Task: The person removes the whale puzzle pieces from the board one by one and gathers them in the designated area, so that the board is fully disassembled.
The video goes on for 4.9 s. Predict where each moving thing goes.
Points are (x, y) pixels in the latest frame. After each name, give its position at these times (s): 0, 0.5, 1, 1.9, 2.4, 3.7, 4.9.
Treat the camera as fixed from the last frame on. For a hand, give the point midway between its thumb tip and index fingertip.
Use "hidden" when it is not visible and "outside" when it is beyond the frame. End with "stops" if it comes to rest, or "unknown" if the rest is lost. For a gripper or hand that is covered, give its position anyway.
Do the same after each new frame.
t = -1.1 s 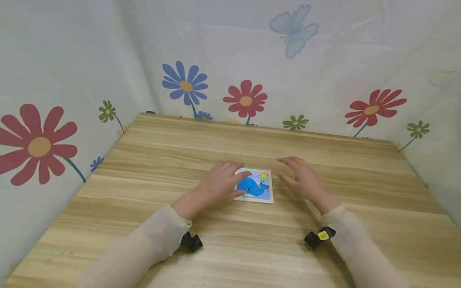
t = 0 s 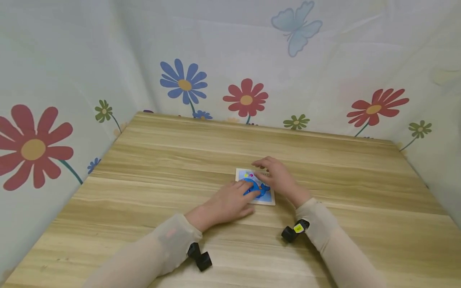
light blue corner puzzle piece: (242, 175) (242, 175) (244, 175) (245, 174) (247, 173) (276, 173) (285, 178)
right hand: (247, 168) (242, 171) (241, 173) (244, 172) (245, 167) (273, 166) (280, 171)

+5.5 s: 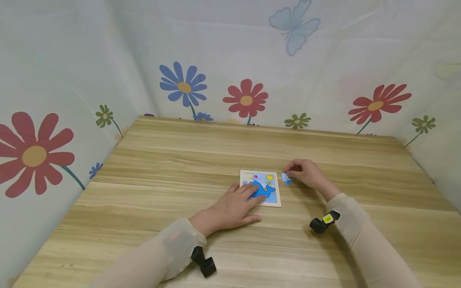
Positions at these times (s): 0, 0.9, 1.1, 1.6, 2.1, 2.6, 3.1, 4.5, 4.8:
right hand: (281, 172) (281, 159) (277, 158) (264, 162) (252, 168) (249, 172) stops

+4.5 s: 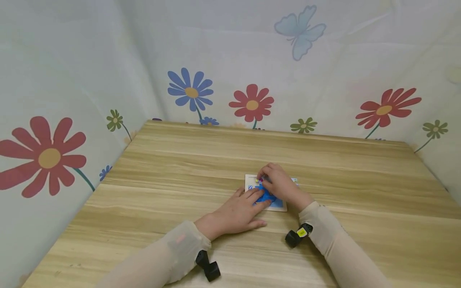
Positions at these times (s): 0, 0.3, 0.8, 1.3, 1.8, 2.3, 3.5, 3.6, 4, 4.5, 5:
puzzle piece with pink fish: (262, 182) (263, 182) (264, 182) (266, 180) (272, 175) (282, 173) (301, 179) (302, 179) (305, 181) stops
right hand: (256, 180) (255, 178) (257, 175) (258, 173) (264, 169) (274, 167) (291, 173) (292, 173) (294, 175) stops

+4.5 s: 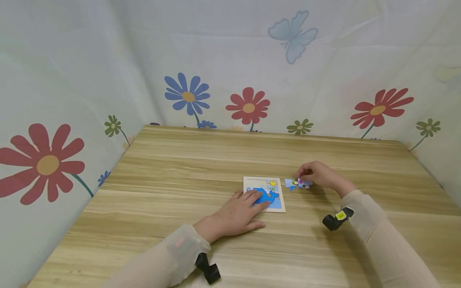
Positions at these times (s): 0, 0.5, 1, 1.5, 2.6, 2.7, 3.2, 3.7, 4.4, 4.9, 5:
right hand: (292, 178) (292, 177) (293, 177) (290, 175) (270, 180) stops

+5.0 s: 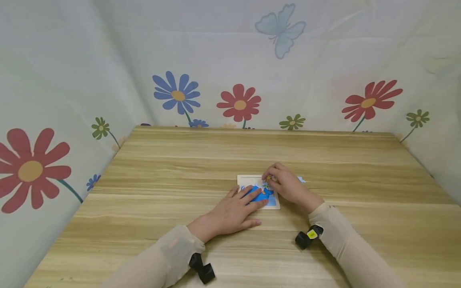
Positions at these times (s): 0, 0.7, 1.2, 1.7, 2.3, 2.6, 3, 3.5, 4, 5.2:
puzzle piece with yellow sun: (268, 180) (269, 180) (269, 180) (278, 171) (289, 168) (296, 171) (303, 174) (308, 179) stops
right hand: (260, 179) (261, 176) (263, 174) (272, 164) (281, 161) (287, 164) (294, 168) (299, 172) stops

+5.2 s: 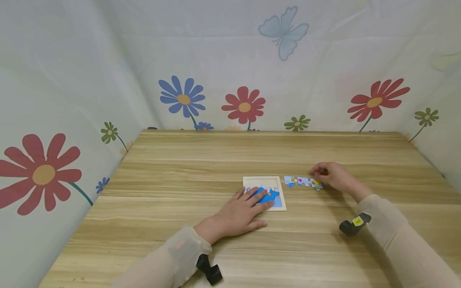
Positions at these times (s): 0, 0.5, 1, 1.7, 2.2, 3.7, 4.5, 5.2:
puzzle piece with whale tail: (275, 193) (275, 193) (275, 193) (275, 193) (275, 193) (277, 193) (278, 191) (288, 184)
right hand: (306, 175) (306, 174) (299, 172) (281, 177) (270, 183) (267, 187) (270, 186) (282, 179)

